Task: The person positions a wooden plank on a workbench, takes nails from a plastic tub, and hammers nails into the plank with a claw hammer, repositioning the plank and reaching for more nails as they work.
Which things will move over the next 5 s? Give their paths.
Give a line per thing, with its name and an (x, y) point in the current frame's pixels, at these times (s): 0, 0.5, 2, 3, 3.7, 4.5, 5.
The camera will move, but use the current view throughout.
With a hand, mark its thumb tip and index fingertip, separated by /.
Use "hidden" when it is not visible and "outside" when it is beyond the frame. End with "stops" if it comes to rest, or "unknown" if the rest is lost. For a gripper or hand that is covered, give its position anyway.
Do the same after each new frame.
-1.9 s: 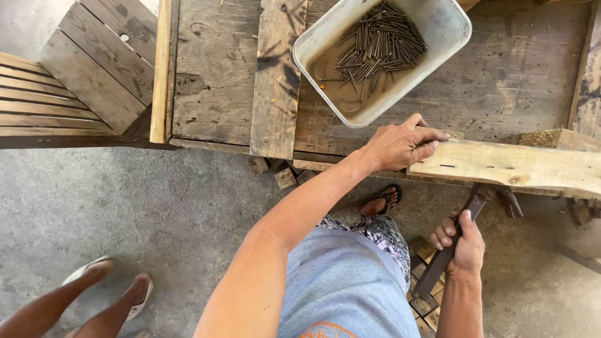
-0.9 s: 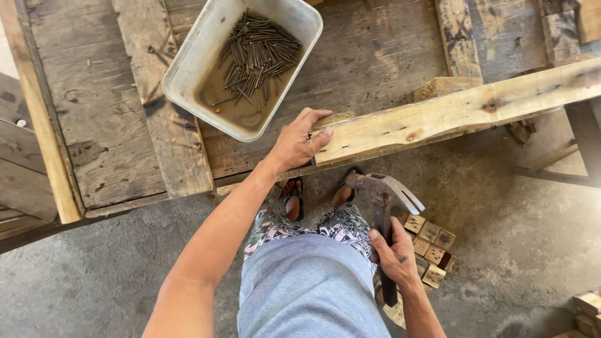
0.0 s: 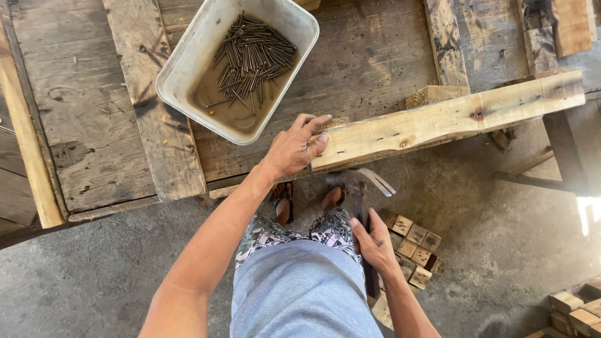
claw hammer: (362, 211) (364, 214) (402, 218) (447, 265) (396, 219) (290, 232) (374, 241)
long pale wooden plank: (451, 119) (451, 118) (446, 114) (446, 118) (426, 123) (428, 119) (441, 116)
left hand: (327, 140)/(328, 119) (328, 139)/(333, 127) (329, 143)/(337, 130) (330, 141)/(337, 127) (333, 137)/(345, 117) (332, 140)/(343, 120) (327, 178)/(316, 116)
right hand: (352, 219)/(356, 224) (355, 221)/(356, 225) (392, 234)/(394, 236) (454, 274)/(461, 273) (383, 245)/(392, 232) (310, 252)/(312, 224) (369, 261)/(373, 233)

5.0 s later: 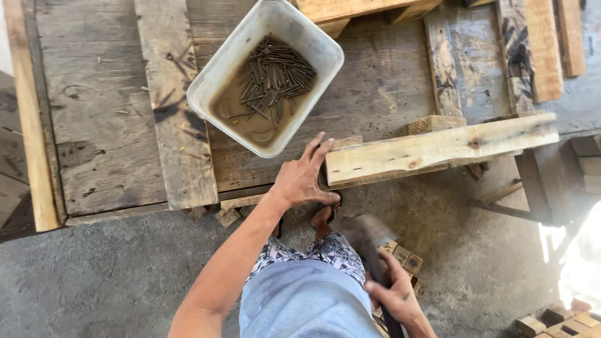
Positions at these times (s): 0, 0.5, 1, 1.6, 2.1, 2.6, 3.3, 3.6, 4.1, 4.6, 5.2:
claw hammer: (374, 260) (385, 217) (412, 212) (381, 222) (382, 216) (398, 221) (387, 224) (390, 247) (308, 227) (339, 255) (376, 222)
left hand: (335, 196)/(328, 137) (334, 191)/(326, 140) (332, 152)/(327, 135) (322, 151)/(318, 139) (328, 146)/(325, 135) (333, 153)/(321, 135) (329, 155)/(320, 140) (332, 157)/(322, 143) (330, 158)/(320, 144) (331, 160)/(327, 140) (328, 156)/(324, 139)
right hand: (369, 280)/(373, 252) (387, 216)/(376, 205) (405, 205)/(400, 206) (388, 206)/(384, 211) (381, 210)/(373, 207) (396, 224)/(388, 220) (387, 217)/(376, 215) (382, 255)/(390, 229) (312, 252)/(314, 220) (343, 271)/(345, 242) (375, 225)/(370, 210)

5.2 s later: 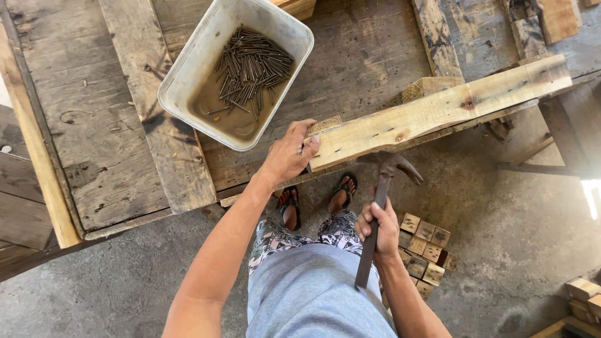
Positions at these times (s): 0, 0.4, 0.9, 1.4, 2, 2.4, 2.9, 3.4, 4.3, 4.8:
claw hammer: (379, 199) (378, 201) (381, 195) (379, 209) (383, 209) (386, 206) (397, 212) (414, 203) (512, 254) (533, 255)
left hand: (317, 139)/(313, 122) (318, 139)/(313, 123) (315, 137)/(313, 123) (314, 137)/(312, 123) (313, 137)/(312, 123) (315, 136)/(313, 123) (290, 113)/(314, 119) (324, 141)/(312, 127) stops
right hand: (378, 203)/(372, 187) (372, 204)/(367, 187) (377, 197)/(371, 179) (377, 221)/(369, 199) (379, 217)/(370, 196) (382, 217)/(373, 195) (392, 226)/(386, 202) (407, 223)/(409, 205) (435, 210)/(437, 206) (538, 270)/(550, 240)

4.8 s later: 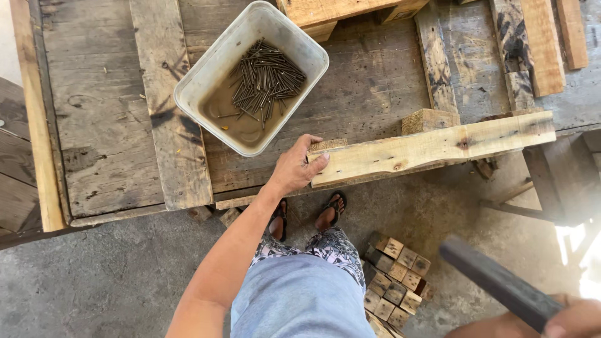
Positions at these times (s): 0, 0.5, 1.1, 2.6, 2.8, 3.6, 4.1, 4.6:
claw hammer: (512, 289) (507, 293) (491, 284) (398, 261) (397, 267) (395, 263) (411, 246) (419, 215)
long pale wooden plank: (435, 147) (436, 148) (437, 147) (453, 149) (449, 149) stops
steel nail: hidden hidden hidden hidden hidden (319, 160) (338, 152) (338, 152)
left hand: (328, 158)/(318, 142) (329, 157)/(320, 141) (326, 152)/(321, 138) (353, 168)/(343, 134) (343, 160)/(333, 142) (316, 161)/(320, 153) (338, 156)/(339, 151) (336, 155)/(337, 151)
right hand: (515, 304)/(527, 277) (525, 310)/(540, 290) (510, 309)/(514, 293) (382, 257)/(386, 260) (381, 265)/(385, 269) (378, 274)/(381, 272) (390, 264)/(394, 255) (400, 242)/(407, 218)

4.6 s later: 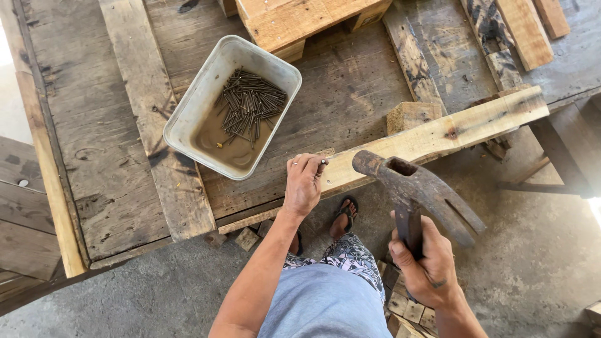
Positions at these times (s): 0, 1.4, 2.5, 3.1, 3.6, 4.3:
claw hammer: (408, 211) (381, 202) (396, 198) (409, 187) (380, 196) (528, 211)
left hand: (324, 165)/(325, 160) (323, 196)/(309, 145) (324, 199)/(305, 150) (325, 197)/(307, 149) stops
right hand: (393, 241)/(397, 216) (375, 219)/(379, 208) (391, 220)/(401, 203) (407, 217)/(417, 203) (378, 223)/(389, 216) (457, 240)/(465, 229)

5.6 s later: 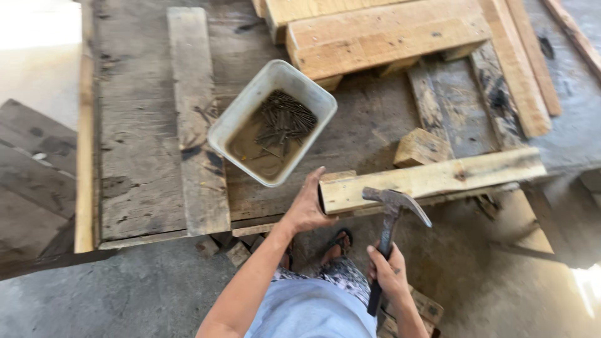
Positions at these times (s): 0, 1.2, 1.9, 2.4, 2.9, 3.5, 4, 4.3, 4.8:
claw hammer: (388, 230) (372, 221) (375, 232) (388, 241) (510, 255) (545, 173) (543, 170) (548, 168) (542, 169)
steel nail: hidden hidden (278, 137) (331, 160) (445, 151) (450, 152) (461, 152) (464, 142) (508, 151)
left hand: (338, 220)/(322, 164) (272, 137)/(273, 134) (282, 136)/(283, 118) (325, 170)/(329, 161) (448, 152)/(447, 151) (455, 151)/(446, 153) (466, 149)/(458, 146) (474, 141)/(470, 138) (517, 154)/(509, 153)
right hand: (369, 247)/(375, 250) (354, 235)/(360, 239) (357, 246)/(362, 251) (377, 256)/(382, 255) (492, 260)/(495, 264) (526, 180)/(526, 177) (520, 178)/(521, 175) (520, 174)/(524, 170) (518, 173)/(521, 171)

